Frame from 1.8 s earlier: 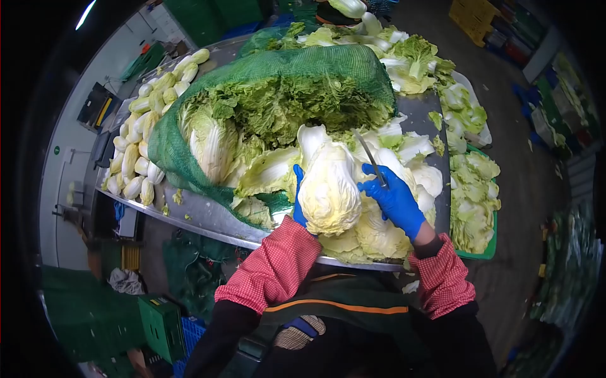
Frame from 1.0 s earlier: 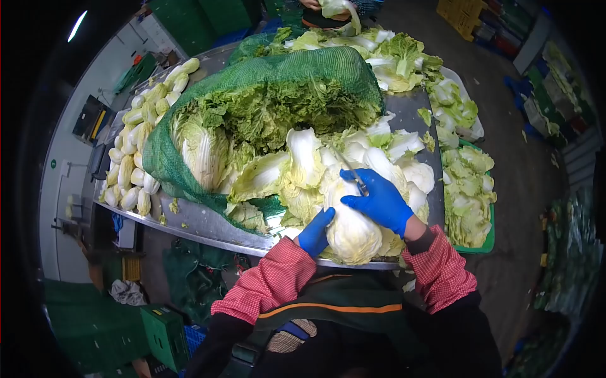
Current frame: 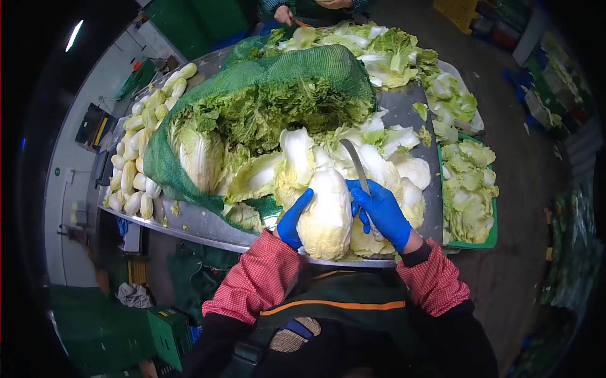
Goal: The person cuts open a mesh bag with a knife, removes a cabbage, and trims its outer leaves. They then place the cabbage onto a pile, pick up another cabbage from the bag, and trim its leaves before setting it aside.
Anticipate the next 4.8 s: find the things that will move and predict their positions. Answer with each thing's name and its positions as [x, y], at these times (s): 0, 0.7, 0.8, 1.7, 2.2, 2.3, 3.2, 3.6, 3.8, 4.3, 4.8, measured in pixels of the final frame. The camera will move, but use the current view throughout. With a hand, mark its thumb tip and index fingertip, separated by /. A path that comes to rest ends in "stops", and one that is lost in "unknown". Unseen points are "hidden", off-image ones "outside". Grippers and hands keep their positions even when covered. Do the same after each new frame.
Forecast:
curved knife: [361, 174] [349, 185] [350, 182] [360, 175] [315, 188] [312, 184] [328, 180] [338, 179] [342, 182] [365, 155] [334, 154]
pale napa cabbage: [326, 214] [332, 217] [335, 216] [326, 224] [304, 221] [302, 218] [313, 214] [322, 217] [324, 221] [302, 219] [318, 193]
left hand: [306, 191]/[331, 191] [334, 222]/[327, 191] [339, 223]/[328, 188] [289, 198]/[326, 190] [299, 216]/[302, 190] [302, 216]/[296, 187] [315, 219]/[307, 183] [318, 219]/[320, 185] [317, 222]/[325, 190] [274, 205]/[311, 188] [272, 189]/[293, 172]
right hand: [354, 193]/[348, 186] [347, 222]/[349, 187] [352, 221]/[351, 183] [360, 209]/[359, 189] [313, 228]/[318, 190] [309, 226]/[316, 186] [326, 215]/[327, 188] [341, 211]/[334, 190] [346, 215]/[336, 195] [370, 197]/[358, 171] [331, 190]/[331, 168]

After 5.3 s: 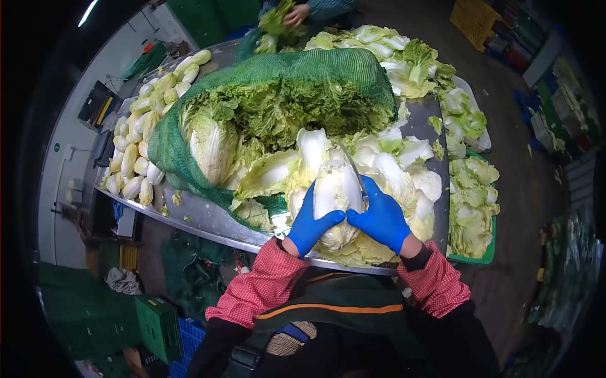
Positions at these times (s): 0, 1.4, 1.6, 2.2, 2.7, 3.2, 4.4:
curved knife: [355, 171] [337, 187] [357, 186] [344, 170] [331, 154] [316, 161] hidden
pale napa cabbage: [338, 201] [327, 216] [331, 213] [354, 196] [305, 201] [281, 196] [316, 198]
left hand: [341, 213]/[323, 179] [330, 221]/[327, 189] [335, 232]/[327, 188] [308, 196]/[321, 181] [310, 225]/[294, 182] [292, 227]/[264, 176] [258, 200]/[264, 175]
right hand: [348, 214]/[357, 175] [364, 198]/[360, 189] [375, 192]/[369, 185] [375, 170]/[357, 167] [322, 175]/[326, 160] [304, 165]/[308, 160] [333, 162]/[313, 163]

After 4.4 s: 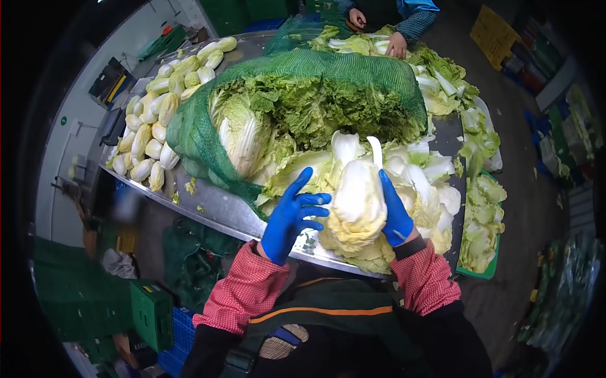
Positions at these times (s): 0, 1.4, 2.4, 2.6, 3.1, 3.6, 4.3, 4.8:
curved knife: hidden hidden hidden [456, 238] [443, 183] [416, 118] hidden hidden
pale napa cabbage: [359, 204] [138, 146] hidden hidden hidden hidden hidden hidden
heap of pale cabbage leaves: [412, 200] [412, 200] [455, 214] [484, 216] stops
left hand: [307, 202]/[308, 175] [141, 150]/[139, 150] [453, 190]/[435, 164] [484, 200]/[476, 178] [417, 178]/[413, 168] [334, 93]/[334, 83] [368, 69]/[336, 54] [359, 105]/[324, 94]
right hand: [381, 171]/[358, 169] [288, 211]/[290, 210] [419, 245]/[420, 237] [463, 246]/[464, 238] [459, 217]/[455, 214] [410, 123]/[401, 128] [387, 133]/[382, 133] [386, 127]/[387, 132]

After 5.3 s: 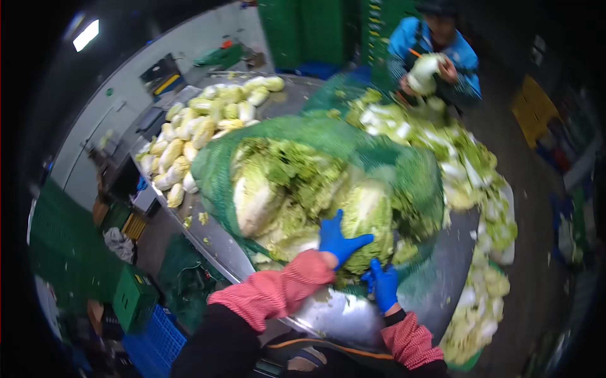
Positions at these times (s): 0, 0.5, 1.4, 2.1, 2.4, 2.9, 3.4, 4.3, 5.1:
curved knife: hidden [416, 291] [399, 277] [407, 288] [408, 281] [407, 315] [414, 291] [393, 296] [410, 299]
green leafy napa cabbage: [366, 225] [364, 279] [357, 279] [362, 282] [358, 284] [360, 282] [358, 287] [356, 284] [362, 287]
left hand: [371, 240]/[338, 211] [358, 308]/[362, 259] [352, 297]/[363, 252] [354, 281]/[356, 261] [338, 244]/[333, 217] [380, 281]/[370, 258] [350, 265]/[346, 238] [364, 301]/[370, 266] [373, 288]/[369, 272]
right hand: [370, 261]/[371, 266] [405, 305]/[406, 298] [397, 288]/[398, 285] [409, 300]/[411, 296] [397, 291]/[406, 285] [389, 334]/[395, 329] [402, 304]/[409, 295] [389, 309]/[389, 307] [393, 303]/[402, 302]

